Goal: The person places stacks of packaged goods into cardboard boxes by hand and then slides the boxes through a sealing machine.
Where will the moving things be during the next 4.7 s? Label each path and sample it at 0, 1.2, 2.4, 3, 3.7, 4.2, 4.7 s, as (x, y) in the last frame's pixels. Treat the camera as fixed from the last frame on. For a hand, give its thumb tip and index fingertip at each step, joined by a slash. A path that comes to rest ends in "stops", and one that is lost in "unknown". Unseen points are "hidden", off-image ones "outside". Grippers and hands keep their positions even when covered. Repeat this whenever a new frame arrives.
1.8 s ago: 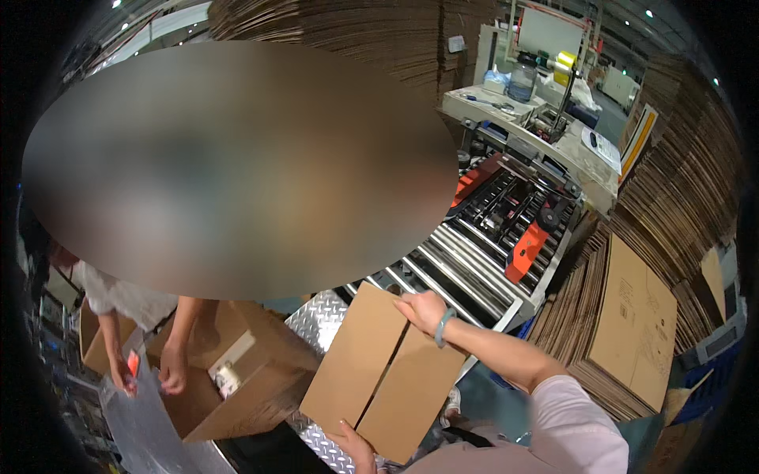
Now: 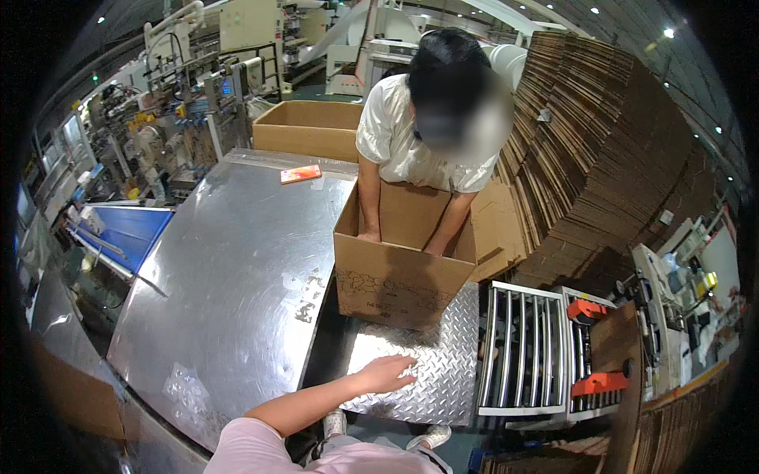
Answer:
brown cardboard box: hidden (418, 366) (451, 355) (398, 353) (416, 354) (406, 364) (431, 419)
floral tissue pack: hidden hidden hidden (95, 224) (131, 222) (203, 261) (389, 320)
left hand: (417, 381)/(416, 361) (387, 355)/(377, 320) (350, 352)/(331, 356) (469, 385)/(463, 355) (170, 217)/(156, 206) (215, 298)/(203, 266) (300, 315)/(298, 273)
right hand: outside/(643, 462) (425, 416)/(433, 410) (529, 343)/(533, 325) (478, 344)/(477, 336) (480, 344)/(499, 321) (485, 363)/(494, 340) (462, 349)/(470, 331)

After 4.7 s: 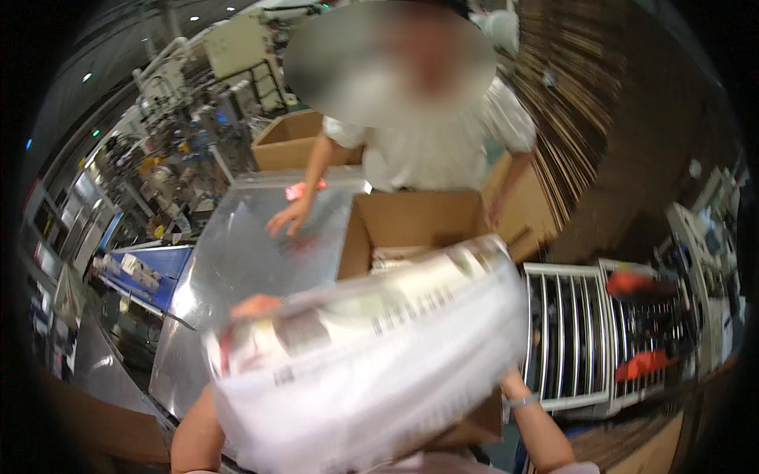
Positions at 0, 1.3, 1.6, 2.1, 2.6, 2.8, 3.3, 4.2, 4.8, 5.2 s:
brown cardboard box: (463, 427) (434, 361) (440, 354) (446, 349) (427, 364) (423, 371) (398, 363) stops
floral tissue pack: (370, 355) (404, 411) stops
clear plastic adhesive hooks: hidden hidden hidden (224, 428) (218, 428) (193, 379) (400, 372) (398, 381) (399, 371) (391, 371)
left hand: (292, 354)/(287, 312) (252, 431)/(218, 419) (261, 436)/(229, 434) (234, 423)/(209, 425) (215, 434)/(208, 428) (194, 390)/(184, 371) (393, 401)/(396, 379) (386, 395)/(385, 381) (388, 386)/(381, 364) (383, 379)/(379, 366)
right hand: (490, 351)/(498, 329) (518, 345)/(523, 324) (513, 337)/(525, 317) (519, 336)/(530, 317) (508, 347)/(512, 323) (503, 349)/(518, 323) (405, 372)/(394, 367) (407, 381)/(410, 378) (411, 372)/(414, 371) (398, 376)/(403, 374)

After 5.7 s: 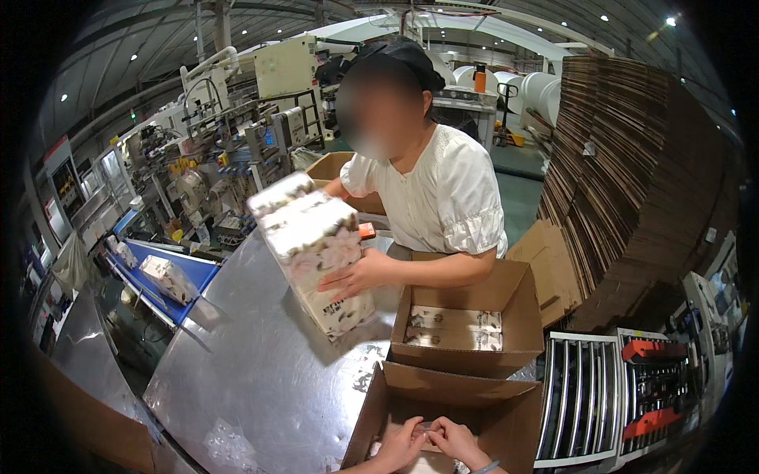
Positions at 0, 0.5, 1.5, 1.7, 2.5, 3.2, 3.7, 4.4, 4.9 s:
brown cardboard box: (448, 415) (448, 415) (448, 415) (448, 415) (448, 415) (448, 415) (448, 415) (472, 471) (432, 433)
floral tissue pack: (168, 278) (168, 278) (262, 327) (290, 306) (435, 438) (428, 437) stops
floral tissue pack: hidden hidden (164, 269) (164, 269) (164, 269) (228, 309) (247, 320) (460, 391) (440, 408)
clear plastic adhesive hooks: (425, 427) (425, 429) (500, 433) (507, 431) (513, 437) (444, 456) hidden hidden hidden
left hand: (426, 435)/(419, 416) (420, 432)/(414, 413) (251, 335)/(232, 300) (272, 327)/(262, 280) (433, 451)/(459, 435) (217, 302)/(216, 285) (244, 337)/(237, 329) (354, 404)/(376, 382) (412, 431)/(419, 422)
right hand: (429, 435)/(435, 431) (433, 434)/(439, 430) (506, 435)/(510, 435) (510, 433)/(512, 433) (524, 439)/(526, 436) (444, 462)/(447, 463) (451, 434)/(457, 421) (514, 422)/(531, 392) (515, 420)/(527, 390)

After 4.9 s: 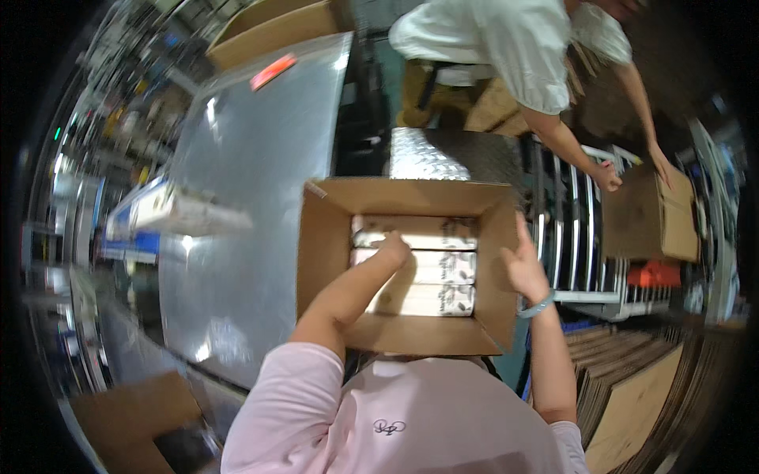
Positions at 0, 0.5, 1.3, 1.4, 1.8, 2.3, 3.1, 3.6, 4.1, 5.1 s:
floral tissue pack: (168, 210) (168, 210) (168, 210) (168, 210) (168, 210) (214, 198) (248, 222) (482, 287) (410, 259) (411, 251)
floral tissue pack: hidden (124, 231) (124, 231) (124, 231) (124, 231) (124, 231) (211, 242) (388, 232) (396, 306) (405, 291)
left hand: (392, 265)/(399, 253) (228, 331)/(220, 327) (259, 320)/(238, 292) (256, 332)/(237, 307) (228, 311)/(215, 289) (225, 169)/(214, 167) (215, 240)/(223, 223) (329, 299)/(340, 199) (430, 271)/(415, 237) (128, 148)/(120, 131)
right hand: (497, 250)/(509, 210) (426, 224)/(414, 205) (433, 268)/(433, 270) (449, 279)/(450, 282) (461, 286)/(466, 285) (373, 251)/(371, 235) (247, 225)/(260, 184) (393, 359)/(382, 332) (382, 308)/(376, 303) (419, 305)/(431, 250)

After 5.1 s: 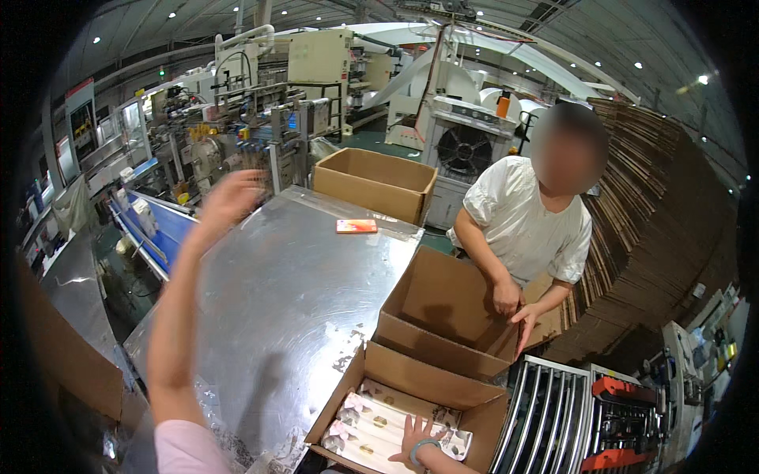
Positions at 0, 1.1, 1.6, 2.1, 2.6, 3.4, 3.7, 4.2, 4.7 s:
floral tissue pack: (385, 441) (388, 430) (392, 439) (377, 446) (389, 440) (408, 429) hidden hidden hidden
floral tissue pack: (144, 216) (166, 240) (197, 255) (226, 319) (389, 443) (400, 454) hidden hidden hidden
left hand: (252, 204)/(251, 182) (175, 225)/(161, 213) (209, 274)/(194, 266) (230, 327)/(219, 282) (346, 439)/(351, 406) (363, 414)/(352, 385) (384, 425)/(371, 413) (376, 443)/(381, 419) (362, 412)/(360, 391)
right hand: (389, 457)/(411, 419) (396, 450)/(415, 418) (398, 462)/(425, 418) (387, 461)/(402, 416) (368, 438)/(379, 409) outside/(480, 442) outside/(409, 454) (483, 439)/(480, 436) (470, 433)/(467, 442)

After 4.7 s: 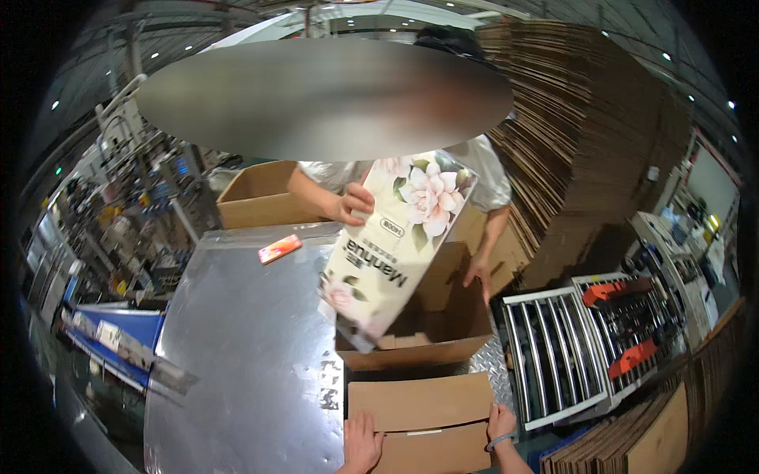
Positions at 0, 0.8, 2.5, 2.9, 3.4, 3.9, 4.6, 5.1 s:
brown cardboard box: (421, 424) (607, 315) (648, 400) hidden hidden hidden hidden hidden
brown cardboard box: hidden hidden hidden (484, 431) (443, 419) (446, 416) (483, 408) (428, 391)
left hand: (381, 431)/(368, 413) (567, 328)/(553, 321) (501, 463)/(513, 427) (434, 434)/(415, 394) (351, 414)/(335, 402) (468, 370)/(463, 338) (382, 406)/(362, 403) (540, 426)/(526, 402)
right hand: (493, 403)/(494, 411) (597, 311)/(604, 295) unknown

